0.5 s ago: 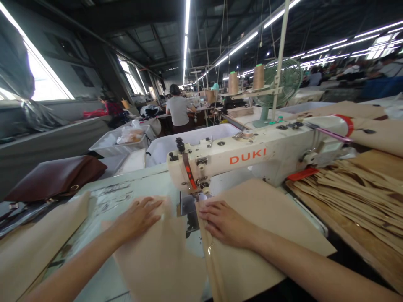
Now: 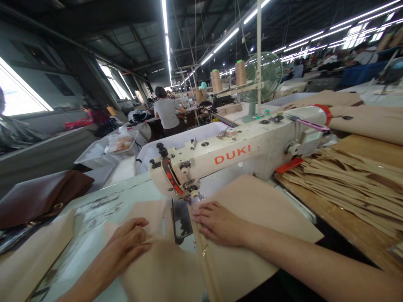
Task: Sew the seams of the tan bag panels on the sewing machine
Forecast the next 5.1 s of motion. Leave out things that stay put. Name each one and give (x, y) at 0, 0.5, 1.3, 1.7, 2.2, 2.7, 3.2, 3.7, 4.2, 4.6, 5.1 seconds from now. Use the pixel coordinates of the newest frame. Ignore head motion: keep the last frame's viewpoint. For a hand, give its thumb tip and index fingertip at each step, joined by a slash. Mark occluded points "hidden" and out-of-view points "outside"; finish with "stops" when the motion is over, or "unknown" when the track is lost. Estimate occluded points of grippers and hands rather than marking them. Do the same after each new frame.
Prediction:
tan bag panel with slot: (154, 260) (149, 279) (166, 256) (169, 262) (162, 269) (163, 265) (163, 252) (163, 241) (161, 250) (161, 275) outside
tan bag panel with zipper: (252, 233) (252, 233) (251, 224) (250, 225) (248, 228) (248, 225) (245, 222) (243, 209) (244, 214) (248, 216) (245, 222)
left hand: (142, 245)/(137, 246) (126, 276)/(130, 264) (189, 233)/(193, 215) (183, 210)/(184, 212) (190, 247)/(190, 223) (193, 243)/(192, 219) (195, 243)/(193, 218) (194, 232)/(190, 211) (192, 227)/(191, 206) outside/(211, 292) outside/(184, 287)
right hand: (199, 230)/(190, 220) (198, 231)/(190, 221) (206, 239)/(193, 233) (206, 250)/(191, 231) (204, 241)/(188, 229) (206, 240)/(192, 231) (200, 219)/(189, 216) (201, 213)/(190, 208) (199, 208)/(189, 205) outside (231, 296)/(210, 292)

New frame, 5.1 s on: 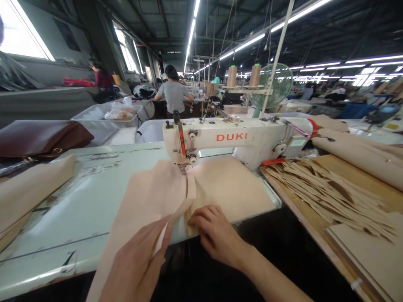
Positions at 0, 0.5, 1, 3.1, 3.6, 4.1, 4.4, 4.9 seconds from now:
tan bag panel with slot: (146, 220) (145, 214) (153, 221) (155, 185) (156, 189) (153, 185) (154, 179) (153, 175)
tan bag panel with zipper: (228, 191) (228, 190) (230, 188) (223, 172) (223, 174) (221, 170) (220, 166) (219, 162)
left hand: (169, 236)/(176, 210) (166, 245)/(179, 217) (168, 264)/(195, 236) unknown
right hand: (205, 233)/(191, 226) (197, 228)/(190, 226) (206, 227)/(203, 238) (191, 179)/(187, 177) (187, 173)/(189, 174) (195, 177)/(187, 178) stops

